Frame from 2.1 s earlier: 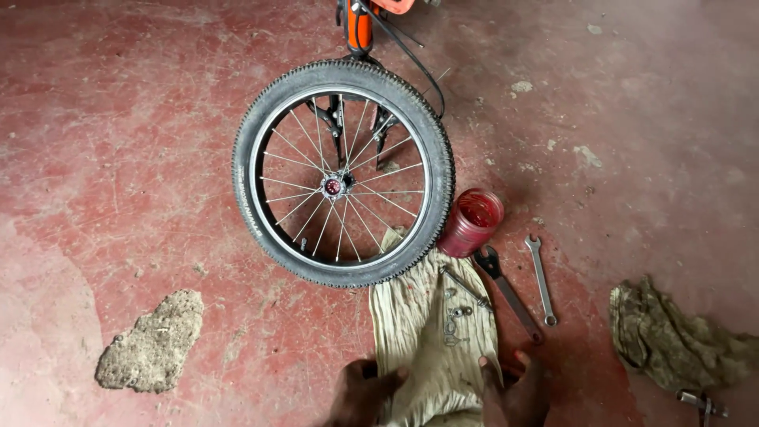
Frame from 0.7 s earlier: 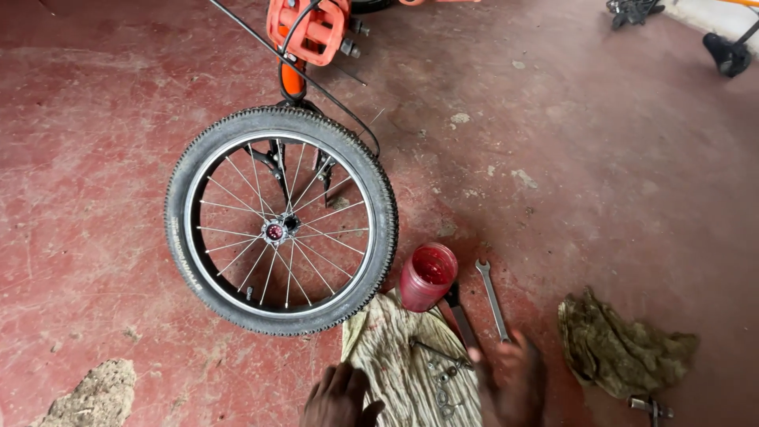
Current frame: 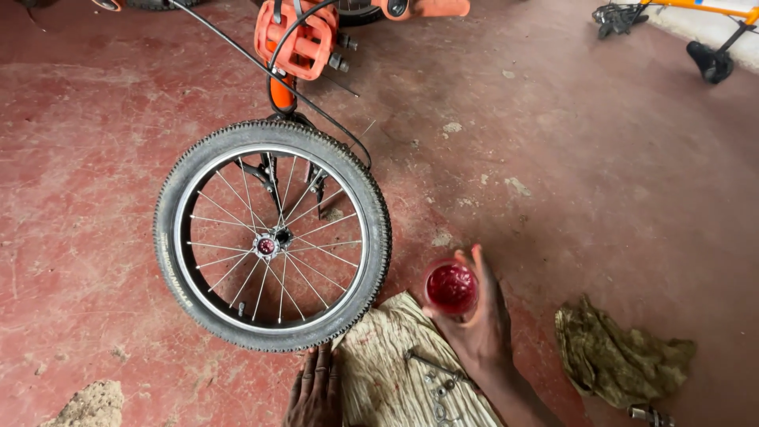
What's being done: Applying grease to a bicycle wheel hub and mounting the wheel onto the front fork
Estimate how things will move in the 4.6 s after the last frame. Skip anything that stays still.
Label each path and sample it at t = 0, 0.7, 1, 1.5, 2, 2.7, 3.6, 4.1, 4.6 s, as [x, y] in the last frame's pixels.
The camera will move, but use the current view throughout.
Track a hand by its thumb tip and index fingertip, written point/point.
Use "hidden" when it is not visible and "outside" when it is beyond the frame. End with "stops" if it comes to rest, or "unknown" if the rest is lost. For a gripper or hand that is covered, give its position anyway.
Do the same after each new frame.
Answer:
jar of red grease: [452, 289] [450, 277] [446, 247] stops
stained off-white cloth: [403, 368] [403, 368] [403, 368] [403, 368] [388, 374] [386, 384] [374, 343] stops
left hand: [350, 395]/[335, 351] [375, 411]/[337, 346] [337, 383]/[337, 349] [355, 381]/[343, 345] [322, 378]/[319, 357] [357, 406]/[348, 352] [364, 400]/[348, 355] [181, 262]/[124, 266] [152, 238]/[160, 215]
right hand: [418, 311]/[479, 247] [422, 304]/[482, 242] [432, 268]/[491, 219] [447, 338]/[481, 305] [431, 327]/[440, 291] [406, 336]/[402, 320] [381, 355]/[388, 341] [357, 360]/[359, 342] [341, 334]/[339, 312]

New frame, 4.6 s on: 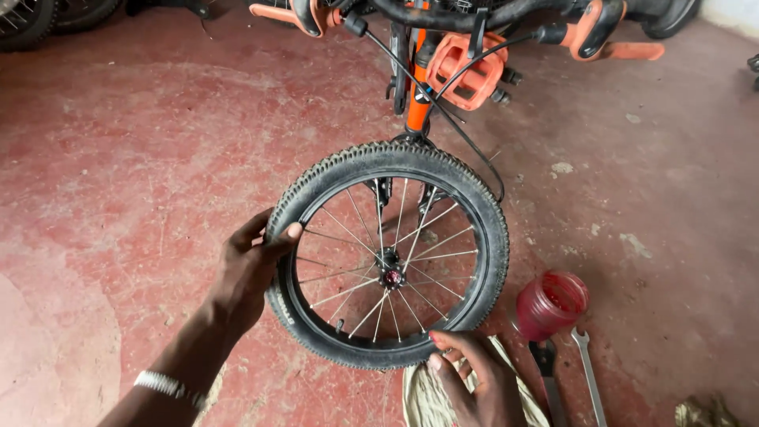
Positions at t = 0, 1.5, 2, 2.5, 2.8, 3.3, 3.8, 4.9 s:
small spoked bicycle wheel with black tire: [388, 259] [392, 273] [390, 271] [388, 253] [383, 257] [377, 260] [368, 267] [366, 268]
left hand: [293, 234]/[298, 214] [326, 295]/[300, 252] [314, 290]/[300, 247] [297, 237]/[298, 208] [296, 236]/[297, 213] [286, 238]/[278, 216] [281, 247]/[272, 227] [277, 258]/[259, 235]
right hand: [435, 363]/[433, 339] [415, 359]/[419, 299] [413, 357]/[422, 307] [478, 421]/[494, 390] [490, 422]/[496, 405] [427, 397]/[445, 377] [551, 309]/[561, 282] [556, 308]/[578, 281]

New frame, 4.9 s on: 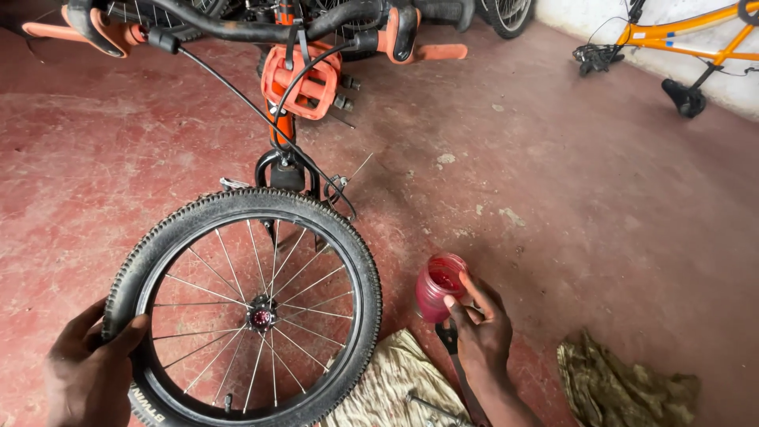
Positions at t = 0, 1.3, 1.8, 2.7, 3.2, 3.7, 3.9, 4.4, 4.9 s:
small spoked bicycle wheel with black tire: [254, 311] [252, 320] [245, 326] [247, 341] [247, 353] [270, 402] [306, 406] [345, 399] [337, 412]
stained off-white cloth: [394, 389] [394, 389] [394, 389] outside outside stops
threaded metal axle: [436, 408] [436, 408] [436, 408] [436, 408] [422, 404] [471, 407] [454, 416] [494, 414] [387, 387]
left hand: [137, 326]/[111, 303] [133, 328]/[112, 304] [120, 355]/[87, 331] [116, 399]/[83, 360] [101, 416]/[92, 375] outside outside outside outside/[291, 426]
right hand: [446, 307]/[460, 276] [438, 356]/[437, 344] outside outside [442, 422]/[440, 407] outside outside outside [396, 417]/[384, 411]

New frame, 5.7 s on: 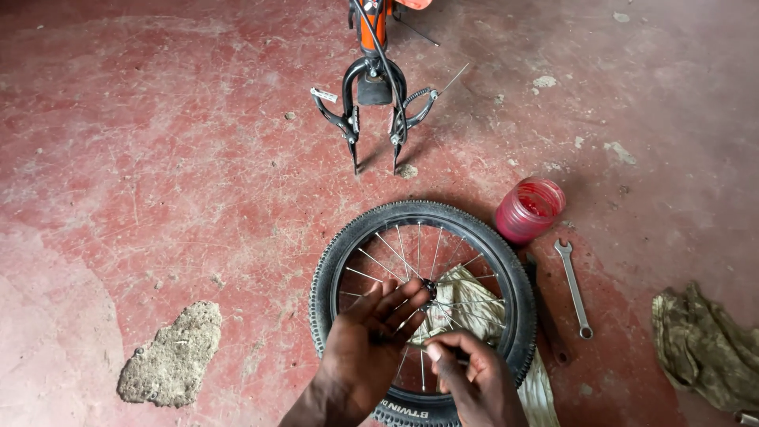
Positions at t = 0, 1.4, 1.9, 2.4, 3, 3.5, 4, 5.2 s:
threaded metal axle: [427, 348] [421, 304] [418, 293] [437, 274] [424, 282] [421, 288] [421, 288] hidden
left hand: [377, 292]/[393, 289] [389, 299]/[402, 299] [386, 299]/[398, 288] [378, 293]/[390, 297] [376, 320]/[385, 326] [384, 321]/[394, 330] [423, 342]/[436, 354] [411, 311]/[422, 238]
right hand: [435, 353]/[425, 350] [459, 290]/[457, 309] [460, 287]/[459, 261] [480, 268]/[472, 258] [431, 277]/[433, 267] [440, 282]/[441, 267] [428, 383]/[430, 360] [538, 342]/[524, 349]

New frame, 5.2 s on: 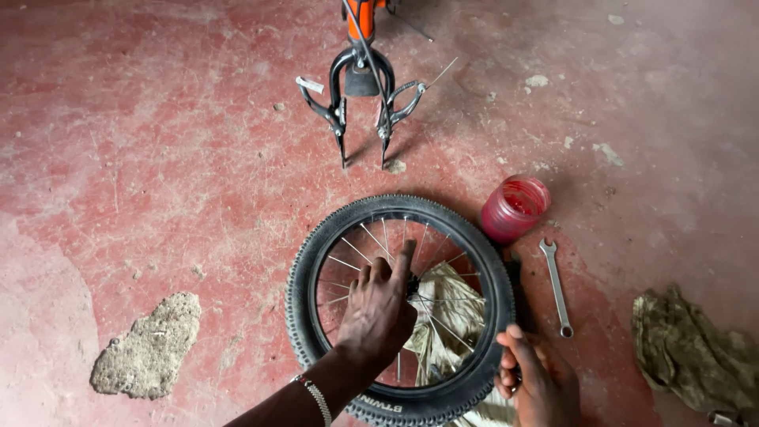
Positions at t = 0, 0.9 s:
small spoked bicycle wheel with black tire: [401, 306] [386, 273]
left hand: [397, 303]/[409, 233] [323, 233]/[334, 206]
right hand: [516, 333]/[503, 339] outside/[703, 233]

